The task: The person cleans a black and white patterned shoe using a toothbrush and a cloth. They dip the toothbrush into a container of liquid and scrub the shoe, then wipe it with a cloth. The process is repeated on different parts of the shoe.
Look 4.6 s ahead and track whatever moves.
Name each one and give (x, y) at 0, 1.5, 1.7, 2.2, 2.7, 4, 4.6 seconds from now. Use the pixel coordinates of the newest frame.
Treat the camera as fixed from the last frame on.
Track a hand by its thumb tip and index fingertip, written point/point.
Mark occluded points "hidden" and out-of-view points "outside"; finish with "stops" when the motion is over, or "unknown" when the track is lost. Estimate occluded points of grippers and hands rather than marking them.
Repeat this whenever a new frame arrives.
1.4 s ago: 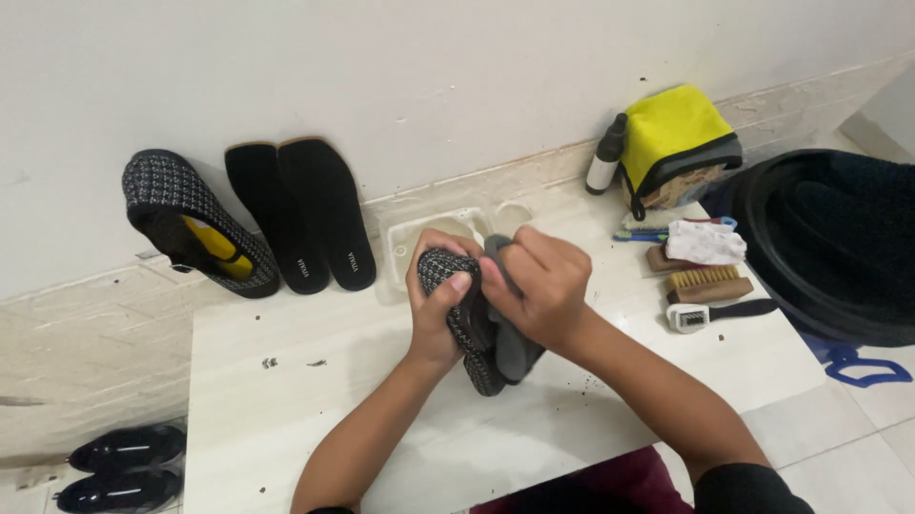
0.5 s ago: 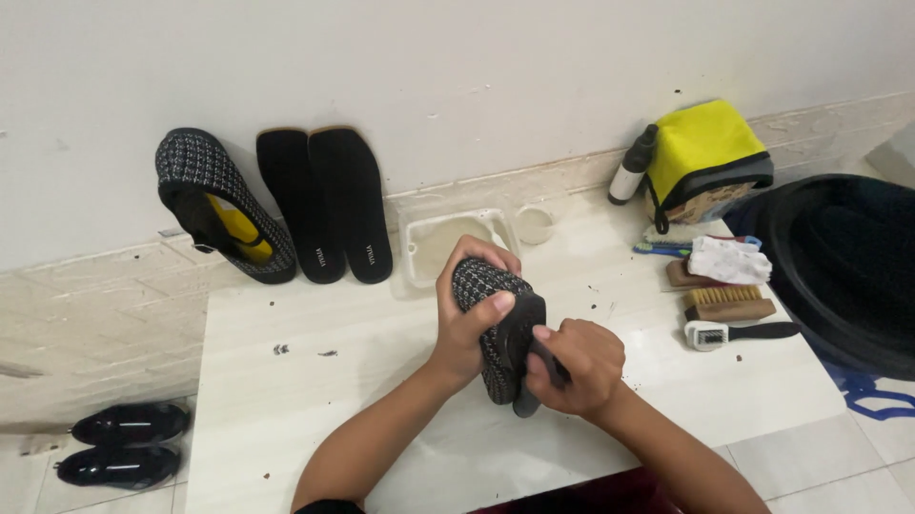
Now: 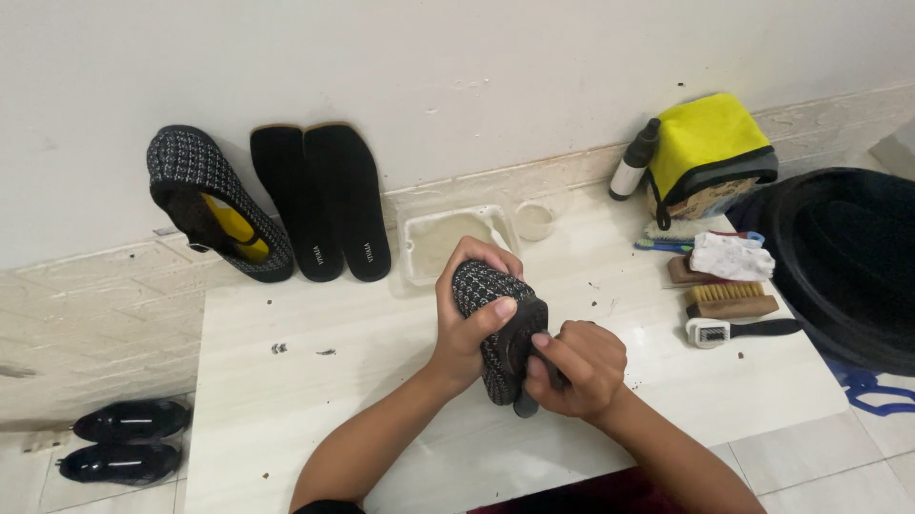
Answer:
gray and yellow cloth: (538, 378) (535, 411) (535, 409) (532, 409) (530, 407) (535, 406) (539, 412)
left hand: (513, 295)/(498, 270) (517, 310)/(499, 283) (518, 310)/(499, 284) (520, 310)/(502, 283) (518, 311)/(500, 283) (523, 314)/(506, 286) (523, 316)/(507, 287)
right hand: (535, 359)/(535, 333) (529, 374)/(539, 344) (529, 373)/(539, 344) (528, 377)/(538, 357) (526, 379)/(540, 348) (528, 390)/(544, 354) (539, 388)/(548, 359)

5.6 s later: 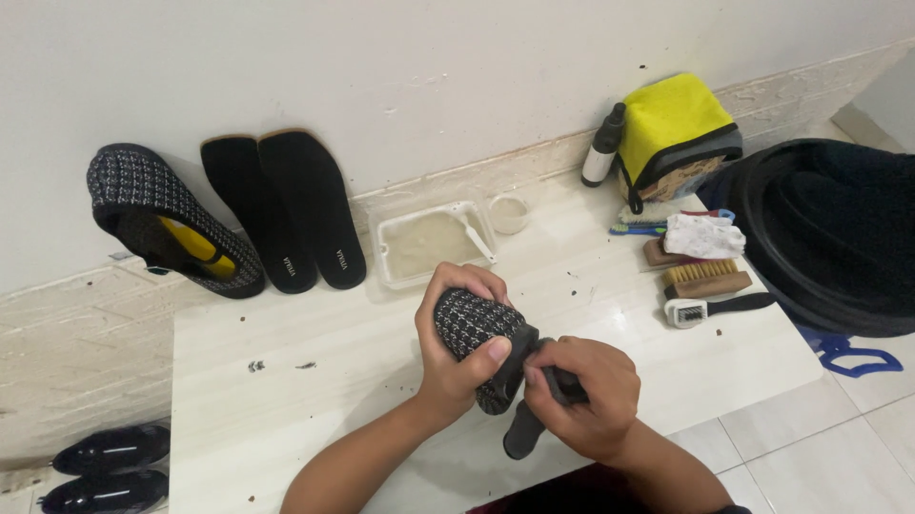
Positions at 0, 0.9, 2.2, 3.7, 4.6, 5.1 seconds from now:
gray and yellow cloth: (536, 407) (540, 411) (522, 411) (523, 404) (527, 401) (561, 362)
left hand: (506, 336)/(486, 300) (510, 341)/(488, 304) (499, 324)/(482, 292) (500, 327)/(483, 293) (498, 323)/(481, 290) (492, 314)/(477, 283)
right hand: (529, 364)/(536, 365) (530, 372)/(538, 365) (518, 444)/(515, 422) (528, 384)/(527, 365) (517, 397)/(547, 371) (592, 352)/(606, 327)

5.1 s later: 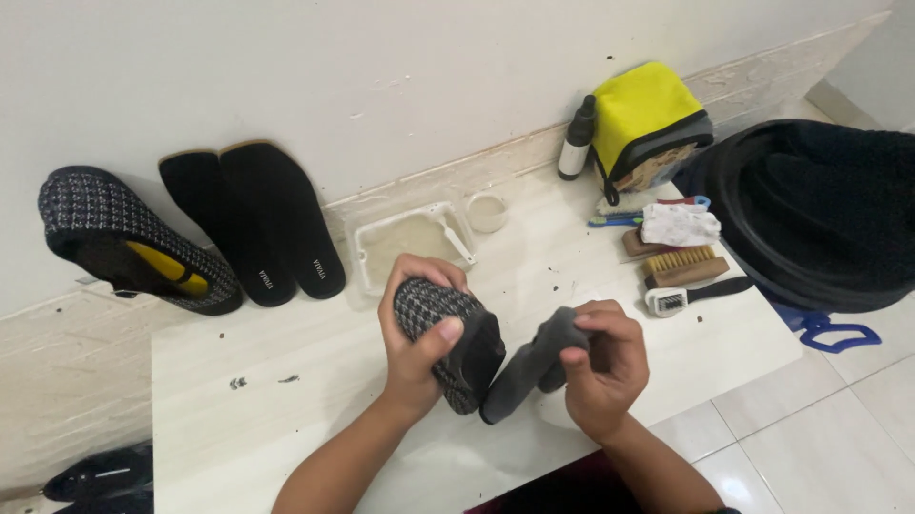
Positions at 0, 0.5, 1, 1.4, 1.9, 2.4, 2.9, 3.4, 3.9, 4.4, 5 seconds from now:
black and white patterned shoe: (452, 337) (426, 331) (389, 348) (470, 351) (473, 352) (473, 354) (466, 357) (456, 390) (430, 421) (426, 415) (423, 414)
gray and yellow cloth: (538, 363) (479, 384) (508, 374) stops
white toothbrush: (453, 237) (453, 237) (453, 237) (453, 237) (436, 233) (436, 236) (448, 242) (459, 248) (487, 268) (446, 289) (432, 299)
left hand: (459, 322)/(444, 290) (427, 313)/(415, 283) (325, 286)/(358, 260) (436, 259)/(456, 255) (439, 253)/(457, 258) (452, 247)/(457, 256) (464, 252)/(455, 253) (536, 309)/(504, 298) (486, 316)/(462, 317) (474, 311)/(456, 317) (471, 308)/(454, 315)
right hand: (568, 351)/(581, 325) (459, 410)/(468, 399) (490, 292)/(478, 279) (475, 267)/(463, 260) (473, 275)/(467, 258) (473, 275)/(471, 264) (484, 262)/(496, 261) (490, 246)/(483, 244) (512, 245)/(535, 255) (483, 299)/(510, 302) (506, 340)/(510, 316)

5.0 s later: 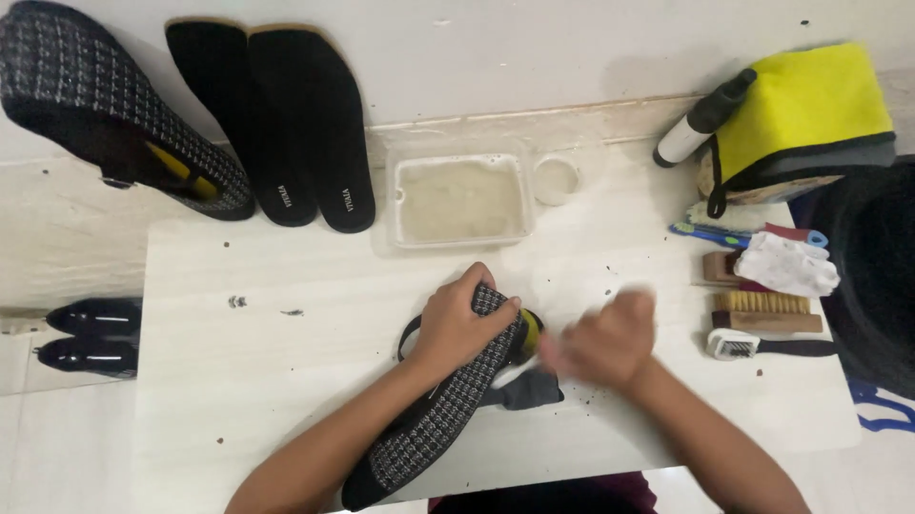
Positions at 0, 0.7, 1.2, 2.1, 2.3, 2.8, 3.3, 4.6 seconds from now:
black and white patterned shoe: (433, 403) (447, 399) (460, 385) (467, 383) stops
white toothbrush: (520, 368) (522, 386) (557, 393) (633, 409) (643, 374) (629, 364) (629, 362) (609, 355)
right hand: (545, 347)/(562, 328) (508, 394)/(554, 389) (509, 389)/(547, 388) (549, 336)/(583, 355) (556, 298)/(587, 323) (547, 291)/(575, 315) (544, 291)/(573, 313) (538, 288)/(568, 307)

